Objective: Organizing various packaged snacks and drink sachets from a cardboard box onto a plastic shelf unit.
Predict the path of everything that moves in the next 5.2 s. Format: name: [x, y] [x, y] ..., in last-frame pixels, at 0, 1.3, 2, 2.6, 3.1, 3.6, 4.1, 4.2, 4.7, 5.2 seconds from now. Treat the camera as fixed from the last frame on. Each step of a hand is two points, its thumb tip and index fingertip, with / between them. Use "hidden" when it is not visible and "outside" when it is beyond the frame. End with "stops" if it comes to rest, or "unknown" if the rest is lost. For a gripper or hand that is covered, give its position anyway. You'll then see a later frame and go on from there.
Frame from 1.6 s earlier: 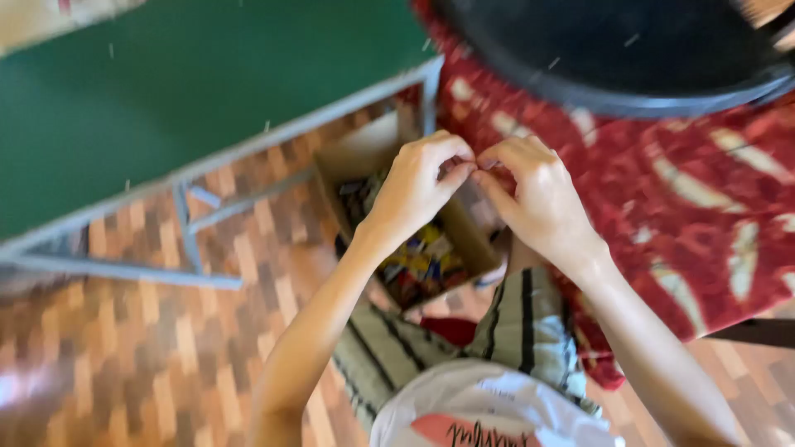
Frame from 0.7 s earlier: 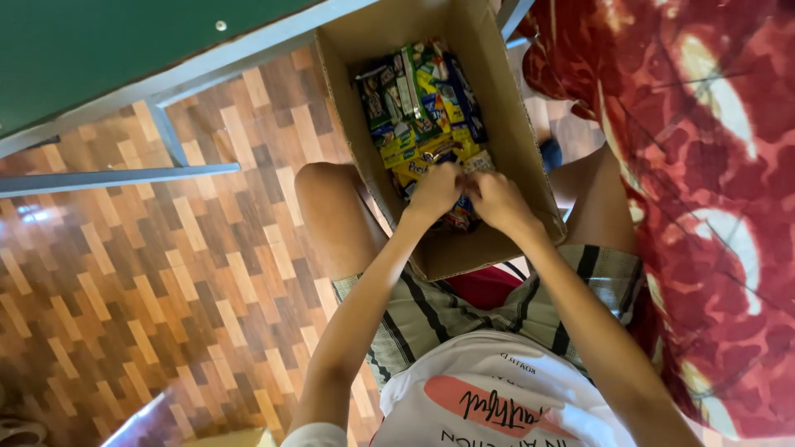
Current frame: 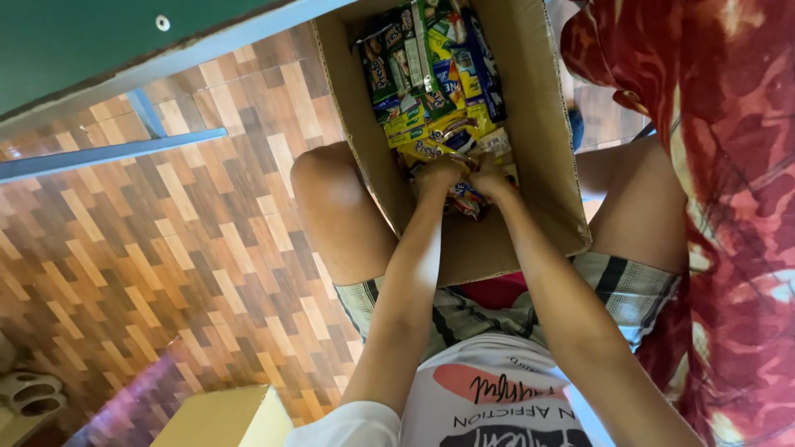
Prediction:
Nestea apple iced tea sachet: hidden [458, 152] hidden hidden hidden [474, 232] [519, 276] [520, 288] [523, 303] [518, 307]
yellow Presto biscuit pack: [435, 151] hidden hidden hidden [428, 186] [458, 225] stops
left hand: [466, 175]/[453, 170] [442, 143]/[453, 125] [455, 155]/[440, 142] [464, 168]/[466, 146] [459, 180]/[453, 163] [459, 203]/[445, 194] [502, 274]/[506, 263] [505, 278]/[513, 267] [517, 292]/[516, 287] [532, 336]/[517, 295]
right hand: [459, 173]/[472, 162] [474, 144]/[467, 111] [467, 212]/[480, 207] [462, 225]/[466, 199] [466, 222]/[468, 215] [487, 245]/[488, 223] [531, 271]/[529, 258] [528, 286]/[531, 278] [546, 289]/[535, 284] [542, 296]/[533, 290]

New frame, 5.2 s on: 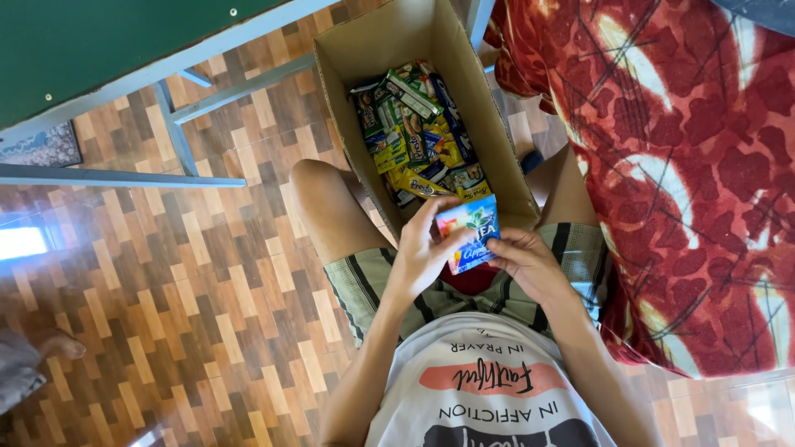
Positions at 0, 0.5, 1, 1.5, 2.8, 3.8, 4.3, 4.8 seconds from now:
Nestea apple iced tea sachet: [470, 235] [472, 241] [476, 244] [475, 238] [482, 251] [623, 236] hidden hidden
left hand: [472, 233]/[461, 210] [466, 228]/[455, 233] [474, 239]/[474, 226] [469, 246]/[459, 212] [476, 256]/[481, 219] [568, 261]/[567, 232] outside unknown
right hand: [496, 242]/[489, 239] [489, 240]/[484, 239] [490, 238]/[498, 211] [487, 258]/[481, 234] [496, 256]/[491, 220] [666, 264]/[676, 199] unknown

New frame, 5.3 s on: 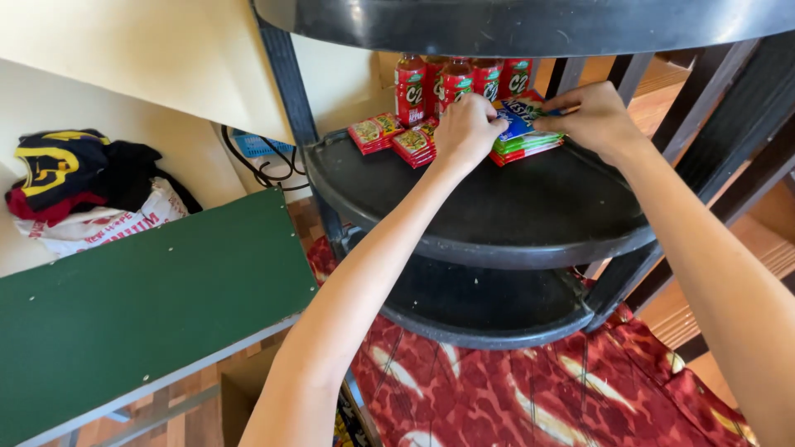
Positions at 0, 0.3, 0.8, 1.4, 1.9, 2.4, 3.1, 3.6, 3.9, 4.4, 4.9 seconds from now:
Nestea apple iced tea sachet: [522, 119] [521, 125] [517, 131] [540, 144] [540, 144] hidden hidden hidden hidden hidden hidden
left hand: [506, 121]/[492, 116] [511, 135]/[491, 123] [511, 140]/[491, 130] [501, 143]/[499, 139] [442, 304]/[440, 294] [351, 429]/[349, 416] [363, 429]/[359, 426] [380, 432]/[381, 431] [382, 438]/[382, 432] [373, 439]/[371, 428] [360, 416]/[357, 408]
right hand: [537, 128]/[547, 110] [529, 137]/[540, 122] [525, 142]/[535, 128] [518, 141]/[518, 132] [452, 313]/[455, 303] [358, 433]/[357, 423] [366, 429]/[368, 422] [392, 444]/[391, 436] [384, 445]/[385, 439] [376, 417]/[375, 404] [379, 402]/[379, 395]

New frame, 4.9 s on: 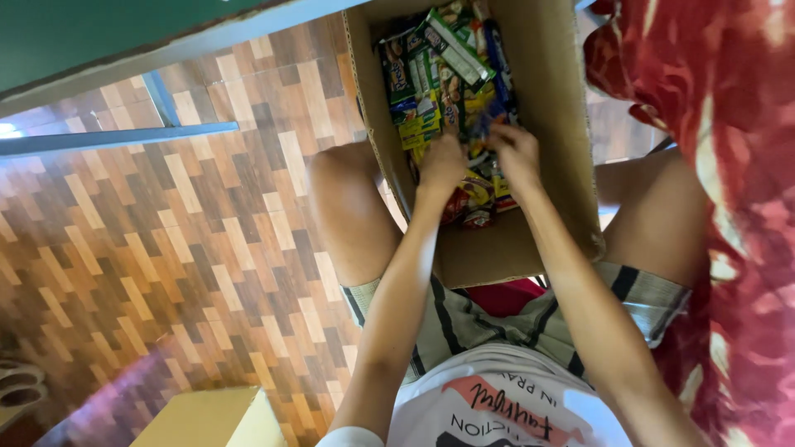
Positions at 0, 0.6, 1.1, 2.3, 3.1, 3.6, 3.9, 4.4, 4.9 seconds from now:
Nestea lemon iced tea sachet: [492, 120] [541, 293] [526, 315] [534, 321] [538, 338] [527, 331] [546, 322] [532, 328] [539, 336]
left hand: [461, 150]/[455, 137] [512, 257]/[509, 243] [500, 260]/[497, 265] [511, 283]/[495, 286] [519, 284]/[521, 288] [512, 269]/[507, 277] [523, 287]/[519, 280] [516, 273]/[516, 277] [520, 276]/[523, 278]
right hand: [492, 139]/[490, 128] [539, 282]/[569, 245] [530, 291]/[529, 273] [538, 278]/[524, 272] [538, 282]/[527, 275] [508, 294]/[505, 281] [541, 265]/[527, 258] [531, 269]/[515, 266] [531, 267]/[521, 265]

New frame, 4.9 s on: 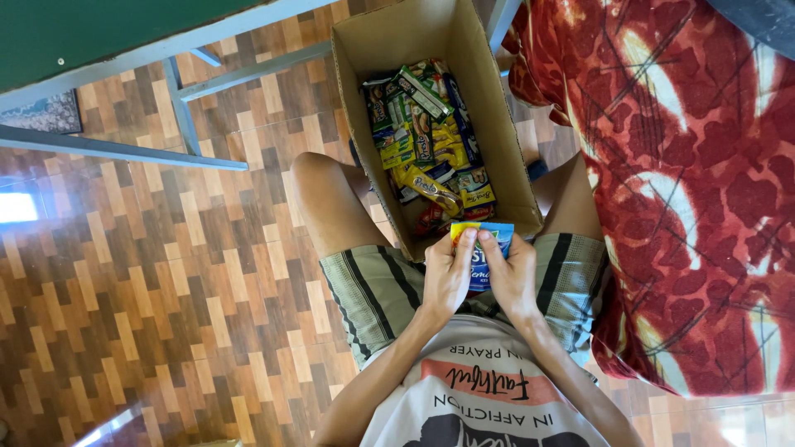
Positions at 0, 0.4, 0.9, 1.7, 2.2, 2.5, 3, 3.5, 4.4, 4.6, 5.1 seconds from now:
Nestea lemon iced tea sachet: [481, 256] [480, 255] [480, 245] [483, 250] [492, 287] [506, 315] [789, 390] hidden hidden hidden hidden
left hand: [472, 231]/[478, 240] [467, 231]/[482, 242] [469, 250]/[449, 212] [478, 264]/[477, 210] [482, 315]/[489, 257] [481, 335]/[479, 282] [659, 357]/[705, 300] unknown
right hand: [485, 234]/[479, 237] [509, 222]/[485, 241] [489, 260]/[506, 223] [500, 272]/[503, 219] [508, 307]/[527, 249] [545, 323]/[560, 287] outside unknown

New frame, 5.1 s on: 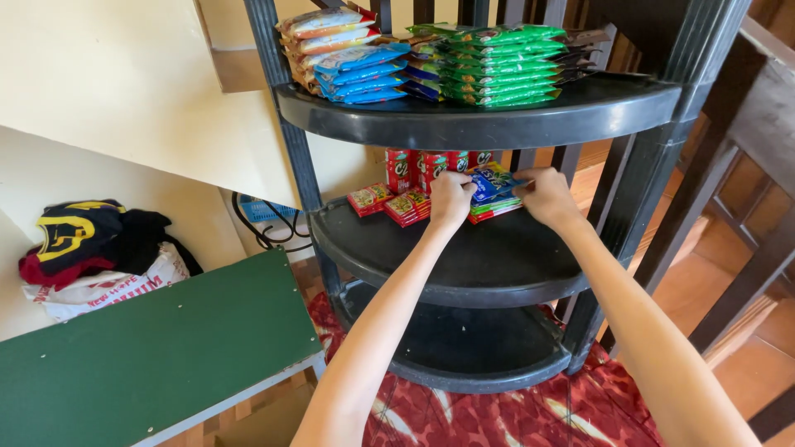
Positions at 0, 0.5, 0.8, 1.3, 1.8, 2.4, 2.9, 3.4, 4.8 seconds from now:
open cardboard box: [273, 425] [273, 425] [273, 425] [273, 425] [273, 425] [273, 425] [273, 425] [327, 431] outside
left hand: [474, 182]/[471, 176] [472, 189]/[470, 188] [471, 187]/[469, 186] [477, 183]/[477, 181] [421, 341]/[421, 335] outside outside outside outside
right hand: [517, 191]/[517, 175] [515, 201]/[511, 184] [516, 199]/[500, 182] [499, 198]/[500, 181] [424, 363]/[428, 351] outside outside outside outside

